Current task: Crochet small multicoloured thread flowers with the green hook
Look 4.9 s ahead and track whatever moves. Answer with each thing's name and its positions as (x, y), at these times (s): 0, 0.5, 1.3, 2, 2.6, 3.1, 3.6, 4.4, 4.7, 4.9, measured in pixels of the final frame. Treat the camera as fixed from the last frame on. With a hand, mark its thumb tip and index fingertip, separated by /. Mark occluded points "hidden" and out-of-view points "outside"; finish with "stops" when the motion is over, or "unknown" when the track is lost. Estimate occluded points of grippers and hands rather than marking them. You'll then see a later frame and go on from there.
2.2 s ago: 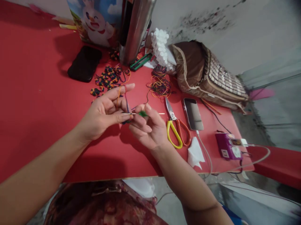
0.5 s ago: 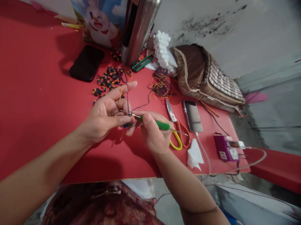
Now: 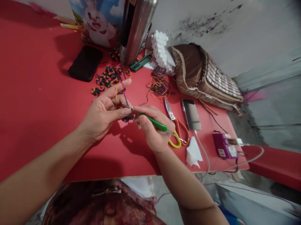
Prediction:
green crochet hook: (153, 122) (148, 125) (153, 117) (140, 111) (139, 109) (151, 118) (147, 129) (148, 123) (149, 120) (150, 118)
small multicoloured crochet flower with thread: (128, 117) (123, 117) (126, 121) (129, 116) (129, 113) (127, 113) (127, 115) (124, 113) (122, 111) (120, 109)
left hand: (139, 110)/(134, 84) (134, 110)/(134, 84) (137, 114)/(141, 83) (134, 111)/(136, 84) (134, 107)/(131, 82) (134, 107)/(123, 76) (136, 108)/(125, 81) (131, 107)/(124, 78) (128, 105)/(122, 77) (127, 103)/(119, 74)
right hand: (139, 117)/(132, 109) (133, 119)/(128, 107) (142, 110)/(135, 111) (138, 102)/(135, 106) (138, 101)/(135, 103) (139, 109)/(132, 105) (132, 119)/(124, 108) (139, 119)/(131, 109) (139, 117)/(135, 107) (141, 115)/(137, 106)

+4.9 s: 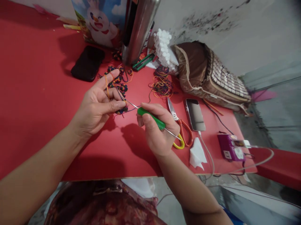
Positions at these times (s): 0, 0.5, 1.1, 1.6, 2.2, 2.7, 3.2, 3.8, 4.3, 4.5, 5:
green crochet hook: (152, 118) (149, 126) (144, 121) (145, 125) (139, 127) (142, 123) (138, 126) (147, 118) (151, 117) stops
small multicoloured crochet flower with thread: (122, 109) (126, 114) (125, 114) (125, 113) (125, 112) (124, 111) (126, 113) (122, 111) (121, 109) stops
left hand: (128, 103)/(121, 73) (135, 110)/(125, 68) (133, 108)/(124, 65) (133, 107)/(125, 66) (131, 106)/(124, 72) (131, 105)/(122, 64) (132, 106)/(125, 71) (128, 106)/(123, 71) stops
right hand: (143, 115)/(139, 106) (136, 118)/(128, 111) (135, 123)/(127, 111) (134, 119)/(128, 112) (130, 117)/(125, 107) (134, 120)/(129, 106) (129, 120)/(125, 105) (141, 117)/(133, 107) (145, 117)/(140, 106) (145, 117)/(140, 106) (146, 117)/(143, 106)

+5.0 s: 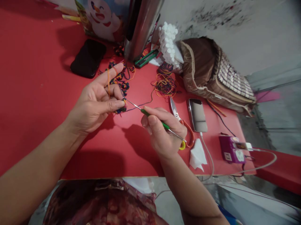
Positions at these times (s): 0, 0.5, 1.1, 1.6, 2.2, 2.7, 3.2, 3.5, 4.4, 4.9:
green crochet hook: (156, 118) (156, 118) (159, 122) (161, 122) (157, 117) (149, 111) (148, 108) (153, 110) (154, 110) (147, 106)
small multicoloured crochet flower with thread: (121, 108) (121, 107) (113, 112) (111, 118) (117, 118) (127, 113) (129, 108) (134, 107) (130, 95) (128, 105)
left hand: (129, 104)/(125, 68) (128, 101)/(127, 73) (122, 106)/(133, 86) (120, 115)/(136, 100) (128, 114)/(139, 94) (137, 111)/(135, 75) (133, 104)/(134, 78) (141, 109)/(135, 75) (132, 100)/(124, 55) (124, 100)/(119, 70)
right hand: (148, 118)/(146, 107) (151, 117)/(146, 106) (149, 121)/(145, 111) (150, 119)/(147, 113) (154, 112)/(148, 111) (152, 106)/(145, 104) (152, 105)/(144, 103) (158, 105)/(149, 101) (135, 99)/(135, 96) (132, 105)/(137, 102)

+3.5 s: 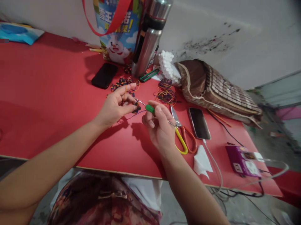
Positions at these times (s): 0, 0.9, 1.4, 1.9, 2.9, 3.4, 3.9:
green crochet hook: (151, 109) (150, 107) (147, 107) (145, 108) (145, 109) (144, 113) (145, 110)
small multicoloured crochet flower with thread: (136, 109) (133, 97) (132, 106) (130, 108) (132, 109) (129, 111) (130, 107)
left hand: (142, 109)/(138, 85) (134, 99)/(130, 72) (129, 102)/(126, 82) (130, 105)/(128, 85) (131, 108)/(130, 86) (131, 109)/(130, 87) (133, 112)/(132, 84)
right hand: (154, 105)/(148, 103) (137, 100)/(136, 97) (135, 106)/(139, 104) (133, 108)/(136, 106) (132, 108)/(134, 102) (131, 111)/(133, 107) (132, 108)/(135, 103)

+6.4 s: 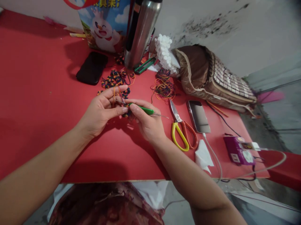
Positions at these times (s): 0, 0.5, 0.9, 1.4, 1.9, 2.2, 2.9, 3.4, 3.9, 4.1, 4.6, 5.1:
green crochet hook: (144, 109) (145, 109) (155, 106) (159, 103) (161, 118) (152, 125) stops
small multicoloured crochet flower with thread: (128, 111) (125, 115) (122, 109) (122, 109) (111, 104) (121, 114) (129, 109) (128, 111) (128, 110) (129, 111) (128, 110) (131, 112)
left hand: (131, 109)/(127, 88) (130, 114)/(129, 96) (126, 106)/(124, 90) (125, 104)/(122, 91) (118, 106)/(128, 90) (124, 116)/(136, 109) (130, 106)/(130, 102) (131, 110)/(131, 105) (131, 114)/(129, 99) (131, 113)/(130, 99) (129, 111)/(129, 100) (133, 108)/(130, 105)
right hand: (129, 105)/(126, 100) (131, 104)/(128, 102) (141, 99)/(138, 100) (151, 98)/(147, 101) (149, 105)/(167, 121) (140, 110)/(142, 101) (133, 108)/(132, 104) (130, 109)/(128, 104) (130, 109)/(130, 105) (130, 110)/(131, 105) (129, 109)/(129, 104) (133, 110)/(130, 105)

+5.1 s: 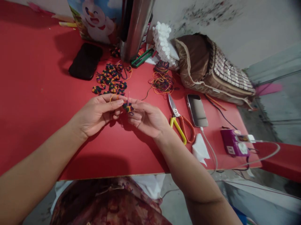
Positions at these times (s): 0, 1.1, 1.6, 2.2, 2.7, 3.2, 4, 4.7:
green crochet hook: (149, 121) (149, 121) (149, 121) (149, 121) (149, 121) (140, 126) (160, 102) (140, 101)
small multicoloured crochet flower with thread: (127, 108) (126, 105) (125, 105) (125, 105) (120, 104) (117, 103) (118, 99) (126, 99)
left hand: (129, 104)/(126, 100) (127, 106)/(122, 102) (128, 104)/(118, 104) (126, 97)/(124, 100) (124, 104)/(120, 97) (122, 100)/(117, 97) (123, 98)/(114, 95) (111, 79)/(110, 89)
right hand: (129, 105)/(126, 100) (127, 106)/(125, 100) (129, 100)/(126, 101) (132, 108)/(127, 110) (148, 109)/(135, 108) (142, 122)/(139, 121) (140, 81)/(135, 87) (125, 100)/(128, 99)

